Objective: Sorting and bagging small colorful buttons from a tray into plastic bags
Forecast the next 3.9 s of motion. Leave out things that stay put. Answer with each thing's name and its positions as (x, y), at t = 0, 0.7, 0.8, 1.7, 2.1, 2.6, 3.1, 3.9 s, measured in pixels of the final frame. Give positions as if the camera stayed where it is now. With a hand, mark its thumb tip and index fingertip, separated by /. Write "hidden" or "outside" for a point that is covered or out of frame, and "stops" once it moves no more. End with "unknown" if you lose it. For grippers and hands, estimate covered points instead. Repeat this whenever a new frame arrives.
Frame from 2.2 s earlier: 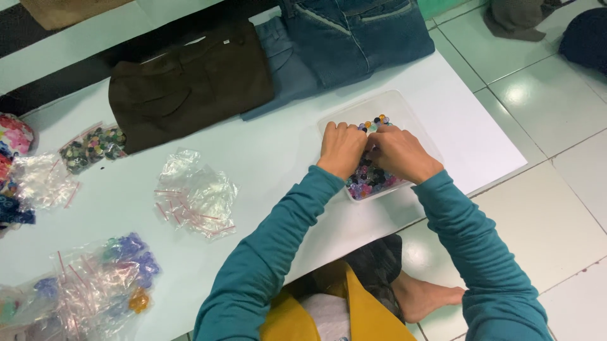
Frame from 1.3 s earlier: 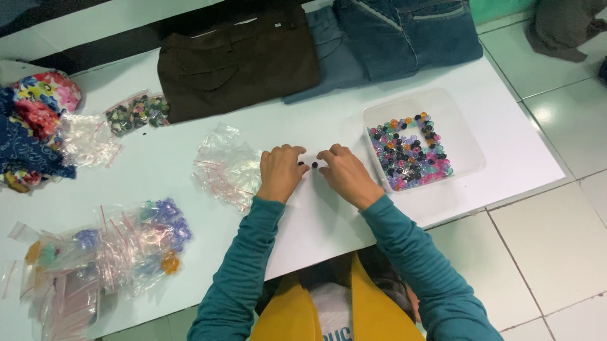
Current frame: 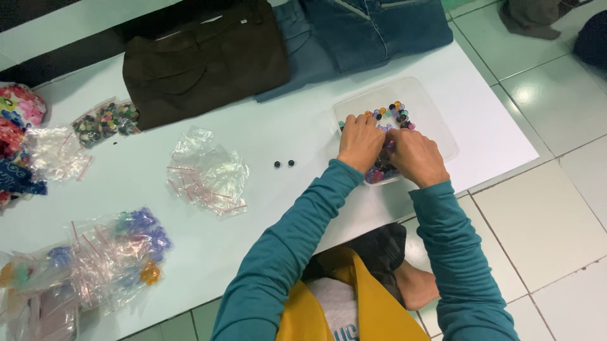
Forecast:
black button: hidden (342, 156) (309, 172) (290, 178) (283, 180) stops
black button: hidden (369, 145) (345, 166) (307, 172) (293, 174) stops
left hand: (374, 135)/(371, 140) (342, 162)/(337, 155) (310, 178)/(306, 172) (308, 163)/(306, 152) (380, 138)/(381, 140) (379, 135)/(376, 139) (392, 129)/(388, 132) (284, 199)/(278, 192)
right hand: (391, 151)/(388, 147) (367, 151)/(371, 141) (342, 173)/(343, 162) (329, 176)/(324, 170) (401, 137)/(398, 135) (404, 146)/(398, 141) (406, 123)/(407, 118) (309, 193)/(307, 189)

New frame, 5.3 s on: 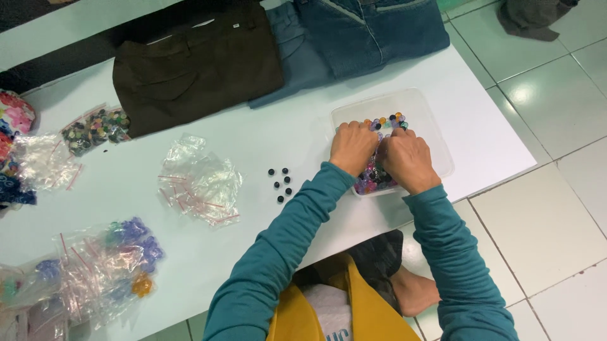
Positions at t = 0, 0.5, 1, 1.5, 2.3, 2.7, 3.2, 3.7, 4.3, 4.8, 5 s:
black button: hidden (299, 152) (286, 214) hidden hidden hidden (287, 213) stops
black button: hidden (354, 149) (292, 212) hidden hidden hidden (293, 206) stops
black button: hidden hidden hidden hidden hidden (365, 131) (283, 160) stops
left hand: (366, 139)/(365, 142) (296, 159)/(289, 153) (283, 219)/(279, 216) (335, 175)/(334, 167) (364, 136)/(363, 138) (335, 129)/(331, 125) (272, 166)/(270, 166) (265, 169)/(267, 166) (262, 182)/(264, 173) (263, 174)/(261, 169) (267, 177)/(259, 165)
right hand: (384, 154)/(383, 154) (350, 154)/(352, 148) (294, 215)/(290, 210) (359, 173)/(357, 167) (379, 153)/(380, 152) (367, 138)/(366, 128) (285, 164)/(282, 158) (287, 168)/(285, 161) (290, 179)/(286, 169) (282, 170)/(279, 160) (280, 171)/(278, 159)

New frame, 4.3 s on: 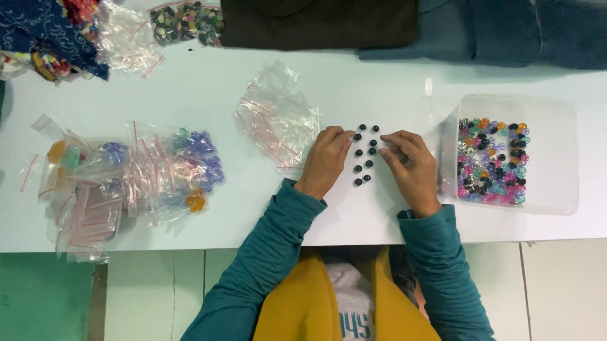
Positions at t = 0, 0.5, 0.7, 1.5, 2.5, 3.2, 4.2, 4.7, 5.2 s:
small clear zip bag: hidden hidden hidden hidden hidden hidden (315, 129) (331, 139) (342, 147)
left hand: (349, 142)/(354, 134) (356, 135)/(355, 129) (361, 140)/(359, 123) (358, 138)/(355, 131) (360, 159)/(358, 149) (263, 93)/(261, 83) (330, 133)/(328, 129) (344, 142)/(337, 138) (362, 168)/(361, 128)
right hand: (383, 150)/(384, 138) (377, 138)/(379, 125) (377, 139)/(381, 124) (373, 139)/(375, 134) (370, 161)/(373, 151) (324, 131)/(323, 121) (332, 132)/(331, 124) (340, 146)/(345, 131) (350, 158)/(349, 157)

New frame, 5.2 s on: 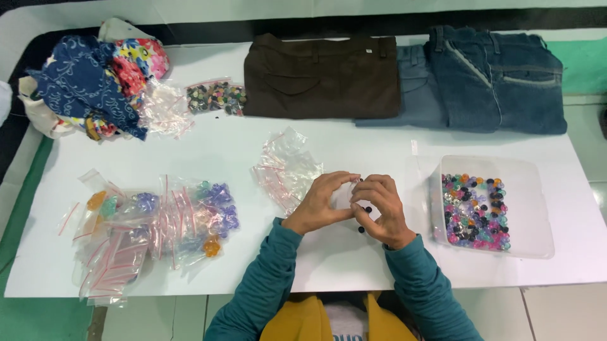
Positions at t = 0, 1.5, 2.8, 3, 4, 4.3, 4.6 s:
small clear zip bag: (345, 194) (334, 189) (334, 190) (334, 190) (332, 194) stops
left hand: (362, 212)/(360, 178) (347, 203)/(345, 174) (347, 206)/(345, 174) (346, 206)/(343, 174) (347, 211)/(345, 178) stops
right hand: (352, 203)/(351, 202) (363, 183)/(360, 174) (360, 186)/(360, 175) (361, 195)/(358, 189) (369, 199)/(371, 190) (355, 214)/(354, 206) (362, 205)/(360, 198)

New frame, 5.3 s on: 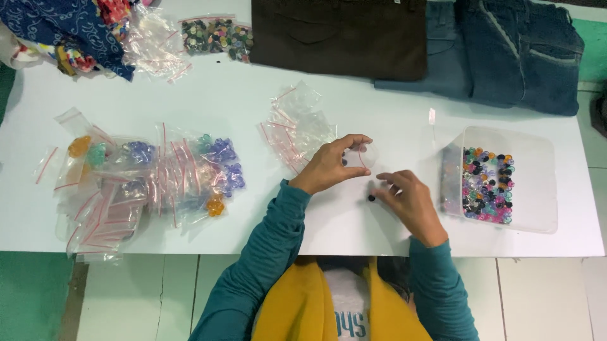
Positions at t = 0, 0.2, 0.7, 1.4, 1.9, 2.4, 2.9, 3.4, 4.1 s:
small clear zip bag: (357, 157) (357, 158) (355, 158) (366, 151) (369, 143) (364, 153) (362, 153) (361, 152) (206, 161)
left hand: (369, 176)/(369, 141) (369, 176)/(369, 141) (371, 176)/(369, 141) (366, 168)/(371, 144) (369, 154)/(370, 143) (368, 151)/(364, 147) (369, 150)/(368, 144) (355, 161)/(353, 157) (244, 211)/(244, 202)
right hand: (374, 191)/(379, 178) (360, 212)/(356, 205) (381, 154)/(379, 141) (391, 140)/(393, 124) (372, 150)/(372, 146) (379, 146)/(378, 143) (374, 148)/(373, 144) (366, 152)/(365, 149) (196, 177)/(185, 164)

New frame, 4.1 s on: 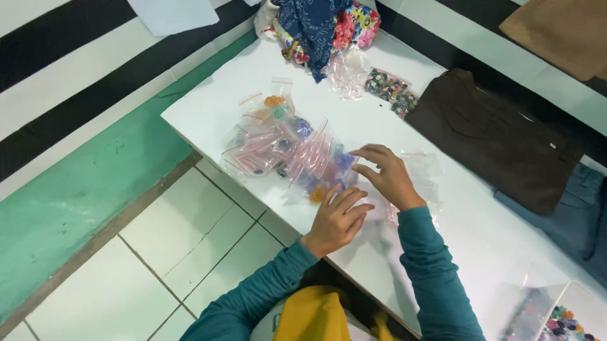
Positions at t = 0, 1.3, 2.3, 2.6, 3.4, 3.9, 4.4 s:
small clear zip bag: (347, 163) (355, 177) stops
translucent teal button: hidden hidden hidden (570, 317) hidden hidden (459, 257)
translucent teal button: hidden hidden hidden (574, 332) (462, 258) stops
left hand: (365, 213)/(371, 206) (553, 332)/(576, 332) (556, 323)/(551, 327) (580, 324)/(588, 321) (484, 262)/(487, 253) (581, 314)/(579, 318) (563, 318)/(550, 321)
right hand: (353, 167)/(351, 154) outside outside outside (500, 276)/(503, 269) (606, 340)/(601, 333) outside

